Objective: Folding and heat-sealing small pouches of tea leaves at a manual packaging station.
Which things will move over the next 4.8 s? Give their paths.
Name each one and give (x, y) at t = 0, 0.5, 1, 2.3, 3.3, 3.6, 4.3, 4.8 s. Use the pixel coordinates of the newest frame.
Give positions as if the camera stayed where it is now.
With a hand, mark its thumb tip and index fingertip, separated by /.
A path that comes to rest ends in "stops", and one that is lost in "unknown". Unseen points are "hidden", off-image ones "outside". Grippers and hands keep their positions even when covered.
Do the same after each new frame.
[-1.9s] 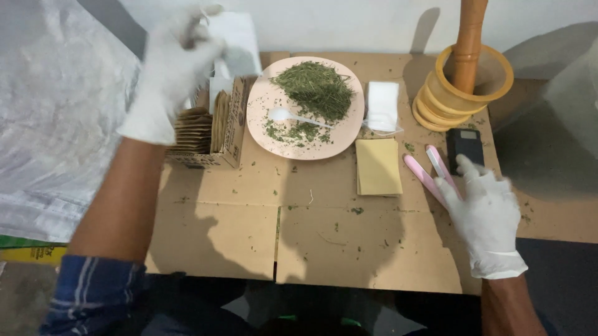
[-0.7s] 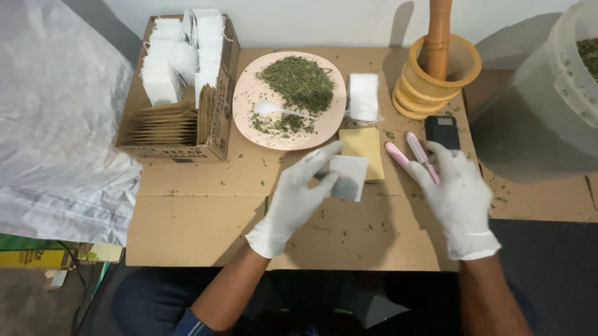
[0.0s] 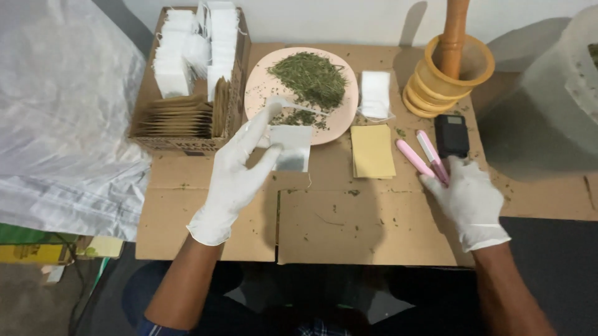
white filled tea bag: (291, 148) (327, 162) (344, 168) (360, 190) hidden hidden hidden hidden
pink heat-sealing iron: (430, 165) (441, 159) (386, 175) (378, 183) (370, 192) (369, 191) stops
left hand: (274, 151)/(276, 107) (319, 157)/(326, 127) (332, 168)/(346, 125) (347, 184)/(364, 144) (348, 199)/(354, 179) (347, 197)/(354, 175) (350, 196)/(358, 172) (349, 194)/(356, 170)
right hand: (422, 176)/(450, 176) (430, 168)/(451, 155) (383, 185)/(383, 151) (375, 194)/(373, 170) (373, 199)/(368, 181) (372, 199)/(368, 174) (370, 192)/(367, 174) (370, 193)/(365, 166)

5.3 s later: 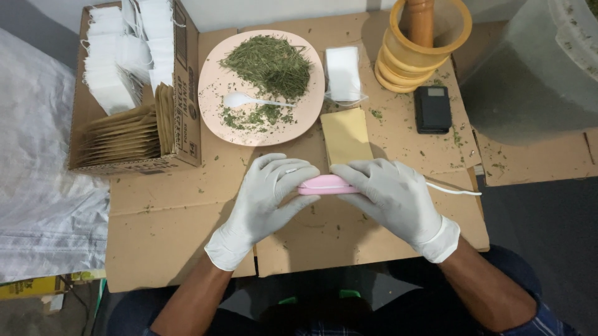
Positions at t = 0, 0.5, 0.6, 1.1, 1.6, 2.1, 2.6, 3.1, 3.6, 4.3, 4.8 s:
pink heat-sealing iron: (338, 186) (340, 187) (340, 187) (351, 187) (346, 190) (339, 192) (352, 181) stops
left hand: (320, 196)/(320, 169) (316, 197)/(318, 172) (316, 198)/(318, 171) (318, 197)/(323, 170) (322, 202)/(326, 169) (316, 196)/(318, 158) (321, 193)/(317, 151) (324, 184)/(328, 172) (323, 186)/(320, 176) (320, 187)/(321, 180) (317, 183)/(317, 171)
right hand: (339, 190)/(330, 170) (340, 192)/(333, 172) (340, 192)/(333, 173) (343, 194)/(334, 173) (340, 195)/(331, 173) (343, 195)/(336, 174) (346, 191)/(342, 165) stops

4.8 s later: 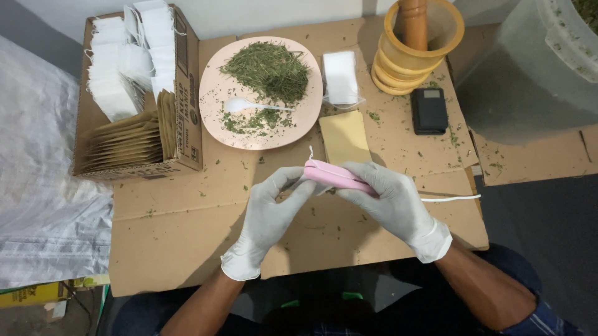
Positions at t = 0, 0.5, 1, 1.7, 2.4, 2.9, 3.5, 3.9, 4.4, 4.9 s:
white filled tea bag: (321, 189) (321, 193) (319, 192) (319, 193) (294, 169) (267, 159) (249, 154) (234, 155) (233, 154) (241, 157)
pink heat-sealing iron: (344, 178) (342, 181) (340, 181) (342, 181) (382, 147) (402, 145) (378, 171) stops
left hand: (317, 185)/(317, 173) (317, 184)/(318, 179) (316, 184)/(321, 178) (311, 185)/(319, 180) (283, 169)/(290, 163) (257, 159)/(263, 155) (241, 154)/(253, 150) (227, 156)/(242, 156) (228, 154)/(241, 157) (232, 157)/(245, 160)
right hand: (340, 193)/(337, 166) (339, 195)/(334, 169) (337, 196)/(332, 170) (339, 195)/(333, 168) (371, 160)/(370, 106) (393, 160)/(414, 125) (366, 159)/(366, 146) (348, 172)/(343, 157) (346, 167)/(349, 164) (370, 148)/(373, 152)

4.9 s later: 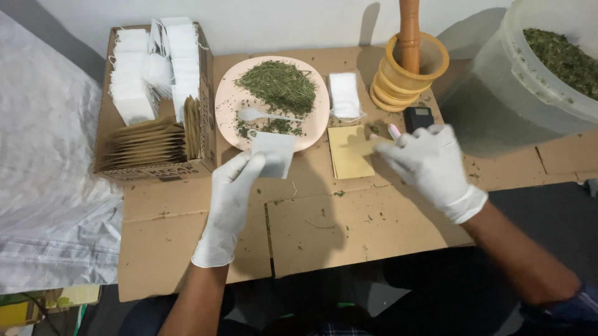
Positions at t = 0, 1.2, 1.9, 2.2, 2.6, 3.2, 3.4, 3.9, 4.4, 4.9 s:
white filled tea bag: (273, 155) (304, 177) stops
brown paper pouch: (363, 142) (325, 175) (313, 161) (308, 154) (305, 153) (306, 151) (306, 150) (309, 144) stops
left hand: (265, 154)/(276, 158) (294, 179)/(301, 175) (297, 179)/(305, 171) (296, 178)/(304, 171) (293, 176)/(302, 170) (296, 175)/(305, 167) (293, 174)/(301, 167) (293, 175)/(301, 168) (295, 178)/(302, 171) (297, 178)/(304, 172)
right hand: (381, 152)/(383, 155) (335, 172)/(324, 154) (304, 177)/(302, 171) (310, 176)/(300, 150) (309, 178)/(309, 153) (305, 174)/(296, 157) (303, 176)/(302, 143) (310, 171)/(304, 155) (309, 169)/(301, 167) (310, 173)/(299, 167)

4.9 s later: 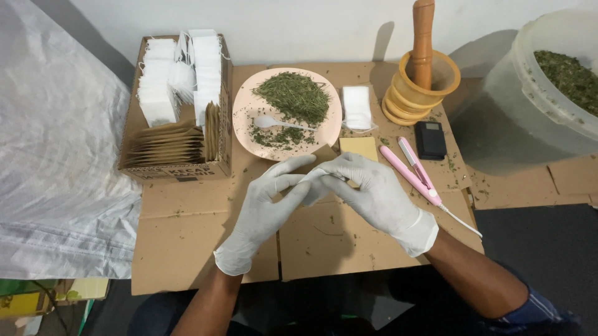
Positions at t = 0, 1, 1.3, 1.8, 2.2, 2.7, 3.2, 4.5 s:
white filled tea bag: (316, 183) (337, 206) (332, 198) (331, 209) (335, 210) (336, 211) (335, 213) (342, 201)
brown paper pouch: (323, 155) (310, 184) (308, 179) (305, 173) (313, 191) (317, 194) (316, 197) (322, 214)
left hand: (310, 184)/(317, 178) (298, 175)/(307, 174) (305, 181)/(304, 166) (319, 196)/(331, 175) (320, 201)/(324, 169) (318, 198)/(325, 173) (320, 200)/(321, 169) (335, 234)/(337, 175)
right hand: (322, 180)/(312, 173) (343, 188)/(332, 176) (325, 183)/(337, 187) (323, 188)/(344, 193) (325, 188)/(334, 204) (322, 192)/(320, 201) (322, 188)/(322, 199) (336, 214)/(343, 209)

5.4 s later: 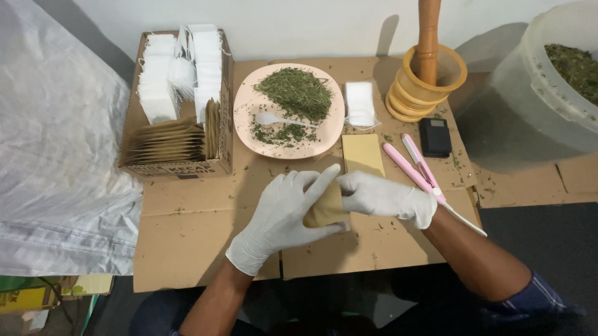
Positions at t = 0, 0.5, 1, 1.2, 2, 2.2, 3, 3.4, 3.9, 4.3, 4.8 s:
white filled tea bag: hidden hidden hidden hidden (336, 176) (336, 176) (322, 170) (314, 169) (310, 172) (308, 181) hidden
brown paper pouch: (327, 207) (325, 211) (322, 207) (309, 196) (312, 194) (311, 194) (308, 191) (304, 186) stops
left hand: (338, 227)/(340, 164) (340, 232)/(341, 169) (332, 224)/(337, 171) (321, 213)/(316, 157) (336, 216)/(308, 156) (336, 219)/(309, 159) (337, 211)/(306, 160) (319, 202)/(295, 159) (315, 191)/(293, 150) (307, 189)/(297, 152) (307, 179)/(300, 152)
right hand: (333, 206)/(345, 212) (335, 213)/(340, 202) (329, 208)/(323, 194) (320, 198)/(324, 180) (336, 173)/(329, 156) (328, 179)/(328, 158) (332, 178)/(323, 163) (318, 176)/(308, 168) (313, 182)/(314, 167) (314, 191)/(305, 176) (300, 200)/(297, 182)

